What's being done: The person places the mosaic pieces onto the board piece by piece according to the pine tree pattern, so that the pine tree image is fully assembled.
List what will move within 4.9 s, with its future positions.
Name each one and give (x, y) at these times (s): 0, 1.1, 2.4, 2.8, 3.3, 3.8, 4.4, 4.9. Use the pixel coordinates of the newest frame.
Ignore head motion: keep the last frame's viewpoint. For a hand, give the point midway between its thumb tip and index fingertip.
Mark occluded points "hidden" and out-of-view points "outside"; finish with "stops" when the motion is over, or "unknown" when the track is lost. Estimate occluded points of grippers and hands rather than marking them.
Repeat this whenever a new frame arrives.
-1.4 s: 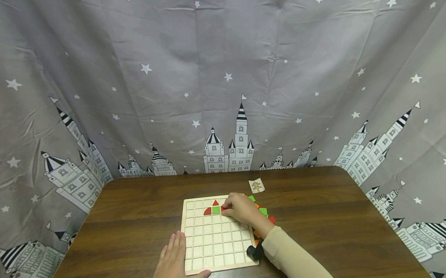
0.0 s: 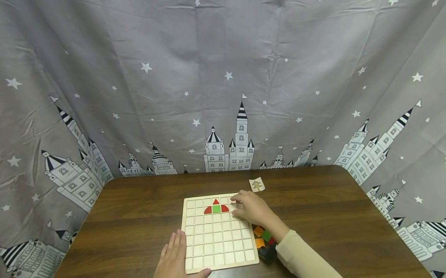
red quarter-circle tile: hidden (270, 219) (274, 214) (274, 214) (273, 214) (247, 205) (207, 211) (200, 219)
right hand: (223, 206) (262, 213) (263, 212) (262, 214) (263, 215) (238, 207) (200, 212) (193, 221)

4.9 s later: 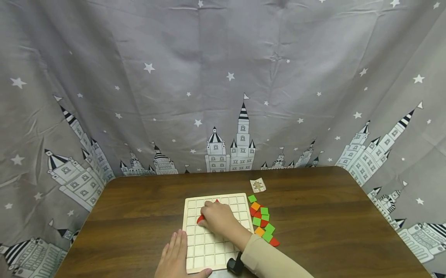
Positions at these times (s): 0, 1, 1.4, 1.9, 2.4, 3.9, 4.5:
right hand: (194, 221) (193, 221) (192, 221) (193, 223) (193, 221) (250, 210) (256, 209)

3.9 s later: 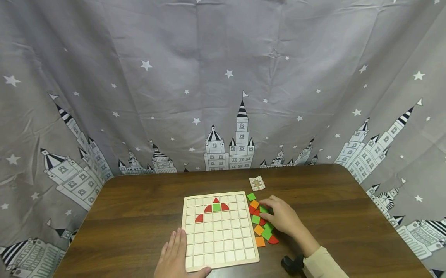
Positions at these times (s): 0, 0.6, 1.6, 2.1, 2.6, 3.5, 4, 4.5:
green square tile: (263, 209) (264, 208) (237, 204) (214, 207) (207, 213) (207, 216) stops
right hand: (249, 208) (255, 207) (229, 205) (205, 209) (199, 215) (201, 218) (205, 220) (207, 213)

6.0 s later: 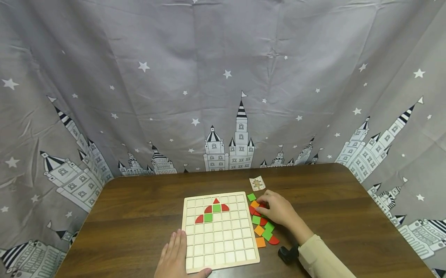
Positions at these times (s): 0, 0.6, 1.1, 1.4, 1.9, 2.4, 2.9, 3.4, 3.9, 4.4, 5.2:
orange square tile: (255, 205) (254, 203) (256, 201) (257, 202) (256, 201) (256, 201) (256, 201) (251, 200) (225, 209) (216, 215) (216, 216)
right hand: (247, 206) (246, 203) (247, 201) (247, 202) (248, 205) (246, 202) (248, 202) (242, 201) (216, 210) (212, 217) (210, 217)

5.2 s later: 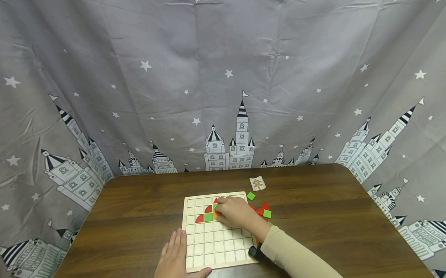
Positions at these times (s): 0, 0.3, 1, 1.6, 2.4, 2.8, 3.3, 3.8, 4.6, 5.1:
green square tile: (251, 196) (251, 196) (251, 196) (252, 197) (254, 198) (255, 200) (251, 200) (231, 208) (226, 214) (225, 215)
right hand: (210, 217) (209, 217) (210, 219) (234, 204) (243, 199) (244, 201) (241, 201) (222, 210) (216, 215) (216, 215)

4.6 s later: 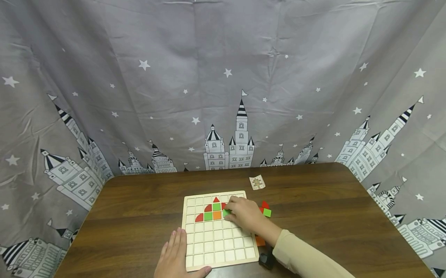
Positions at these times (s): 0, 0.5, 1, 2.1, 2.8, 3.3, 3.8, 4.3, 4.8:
right hand: (216, 214) (215, 214) (215, 214) (222, 213) (256, 203) stops

